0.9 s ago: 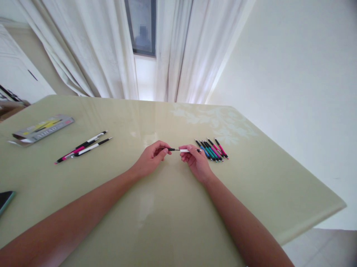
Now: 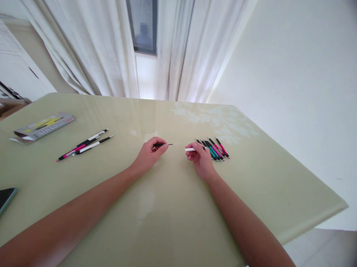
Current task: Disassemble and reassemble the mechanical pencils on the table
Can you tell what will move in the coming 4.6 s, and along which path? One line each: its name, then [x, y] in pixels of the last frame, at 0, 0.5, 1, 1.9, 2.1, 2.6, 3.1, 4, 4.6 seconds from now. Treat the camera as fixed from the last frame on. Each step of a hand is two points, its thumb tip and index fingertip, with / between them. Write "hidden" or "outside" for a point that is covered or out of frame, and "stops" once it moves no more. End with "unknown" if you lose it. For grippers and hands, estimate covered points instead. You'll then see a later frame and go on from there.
white mechanical pencil barrel: [191, 149] [184, 156] [184, 155] [182, 153] [180, 152] [178, 154] [182, 152] [179, 155] [179, 154]
black pencil grip with tip: [159, 145] [159, 149] [144, 132] [156, 143] [157, 144] [160, 149] [162, 150] [165, 152] [165, 153]
left hand: [168, 144]/[166, 146] [170, 147]/[169, 147] [150, 130]/[151, 131] [171, 146]/[169, 147] [174, 148]/[171, 149] [177, 152]/[175, 150] [172, 148]/[174, 147] [171, 153]/[172, 150] [173, 155]/[172, 153]
right hand: [192, 144]/[187, 148] [180, 152]/[177, 158] [181, 152]/[177, 157] [178, 152]/[178, 150] [177, 154]/[179, 151] [176, 155]/[178, 151] [178, 153]/[181, 149] [175, 155]/[174, 154] [175, 155]/[175, 154]

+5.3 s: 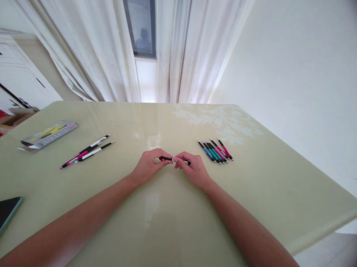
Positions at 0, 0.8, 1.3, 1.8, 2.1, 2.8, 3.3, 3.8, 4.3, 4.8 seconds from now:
white mechanical pencil barrel: [178, 160] [181, 156] [182, 156] [181, 156] [182, 156] [186, 149] [182, 152] [187, 149] [227, 140] [229, 142]
black pencil grip with tip: [166, 159] [170, 155] [172, 155] [172, 155] [174, 155] [173, 151] [173, 153] [176, 149] hidden hidden
white mechanical pencil with black grip: [95, 151] [95, 151] [95, 151] [95, 151] [95, 151] [95, 151] [95, 151] [95, 151] [110, 154] [126, 157]
left hand: [173, 161]/[173, 159] [169, 154]/[168, 150] [169, 154]/[168, 154] [167, 151]/[169, 155] [169, 155]/[169, 154] [169, 154]/[169, 155] [170, 156]/[170, 155] [171, 156]/[171, 150] [124, 139]/[123, 133] [119, 147]/[121, 146]
right hand: [175, 159]/[173, 163] [178, 155]/[178, 161] [178, 154]/[178, 160] [179, 154]/[179, 160] [180, 154]/[180, 159] [202, 140]/[182, 148] [200, 143]/[189, 153] [204, 140]/[193, 150] [221, 137]/[223, 146] [223, 140]/[225, 141]

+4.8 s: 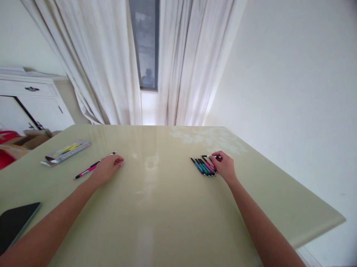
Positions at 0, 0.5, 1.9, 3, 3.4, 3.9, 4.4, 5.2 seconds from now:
white mechanical pencil barrel: [214, 156] hidden [209, 164] stops
white mechanical pencil barrel: [106, 158] [106, 158] [173, 173] [179, 170] [179, 169] [179, 171] [184, 164] [179, 169]
black pencil grip with tip: hidden hidden hidden [170, 170] [168, 170] [171, 171] [175, 164] [169, 170]
white mechanical pencil with black grip: [129, 170] [142, 172] [167, 173] [134, 163] [134, 163] [134, 163] [126, 163] [121, 164]
left hand: [122, 163]/[123, 162] [144, 174]/[145, 171] [168, 170]/[168, 171] [168, 173]/[168, 174] [169, 173]/[169, 171] [169, 173]/[169, 179] [125, 163]/[126, 163] [170, 172]/[168, 175]
right hand: [210, 155]/[212, 157] [197, 165]/[197, 166] [177, 175]/[172, 170] [189, 162]/[183, 167] [183, 166]/[179, 165] [183, 167]/[179, 167] [189, 161]/[185, 162] [184, 166]/[179, 166]

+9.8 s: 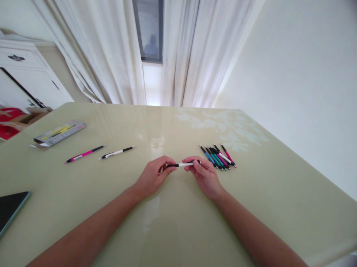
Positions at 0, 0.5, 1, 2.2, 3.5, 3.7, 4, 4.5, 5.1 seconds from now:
white mechanical pencil barrel: [185, 165] [184, 166] [182, 167] [183, 163] [200, 163] [192, 162] [192, 161] stops
black pencil grip with tip: [173, 165] [174, 167] [172, 168] [171, 163] [160, 159] [160, 158] [162, 160] hidden hidden
thin black lead tube: hidden hidden hidden hidden [183, 159] [181, 162] [179, 162] [180, 164] [177, 162]
left hand: [175, 167]/[175, 165] [173, 164]/[173, 170] [172, 163]/[171, 174] [170, 164]/[176, 164] [167, 158]/[167, 159] [168, 157]/[168, 156] [170, 160]/[171, 161] [172, 168]/[172, 169] [176, 171]/[176, 172]
right hand: [194, 161]/[186, 161] [191, 164]/[184, 163] [189, 166]/[182, 164] [188, 164]/[184, 161] [193, 162]/[193, 165] [191, 165]/[190, 168] [191, 164]/[189, 168] [189, 169]/[189, 169] [179, 173]/[179, 170]

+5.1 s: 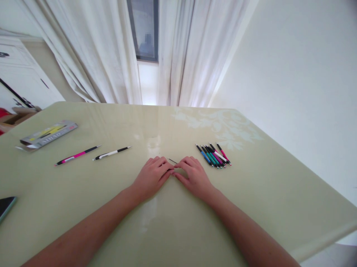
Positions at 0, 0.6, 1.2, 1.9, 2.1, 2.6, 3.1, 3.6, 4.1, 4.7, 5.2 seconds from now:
black pencil grip with tip: hidden hidden hidden [174, 174] [169, 173] [175, 172] [172, 170] [170, 162] [170, 157] hidden hidden
thin black lead tube: [173, 162] [175, 164] [175, 186] [173, 184] [173, 184] [173, 184] [173, 184] [174, 185] [163, 150] [165, 156] [166, 159]
left hand: [173, 171]/[173, 171] [168, 166]/[172, 164] [165, 181]/[165, 185] [174, 173]/[179, 170] [174, 176]/[176, 170] [172, 189]/[175, 180] [170, 168]/[172, 170] [172, 182]/[171, 183] [169, 155]/[170, 156] [174, 161]/[174, 161] [175, 164]/[175, 163]
right hand: [175, 172]/[175, 169] [181, 164]/[181, 165] [178, 165]/[178, 165] [189, 161]/[187, 160] [186, 162]/[184, 158] [179, 167]/[175, 163] [179, 165]/[178, 166] [182, 164]/[177, 162] [185, 163]/[181, 163] [181, 167]/[177, 167] [181, 168]/[178, 167]

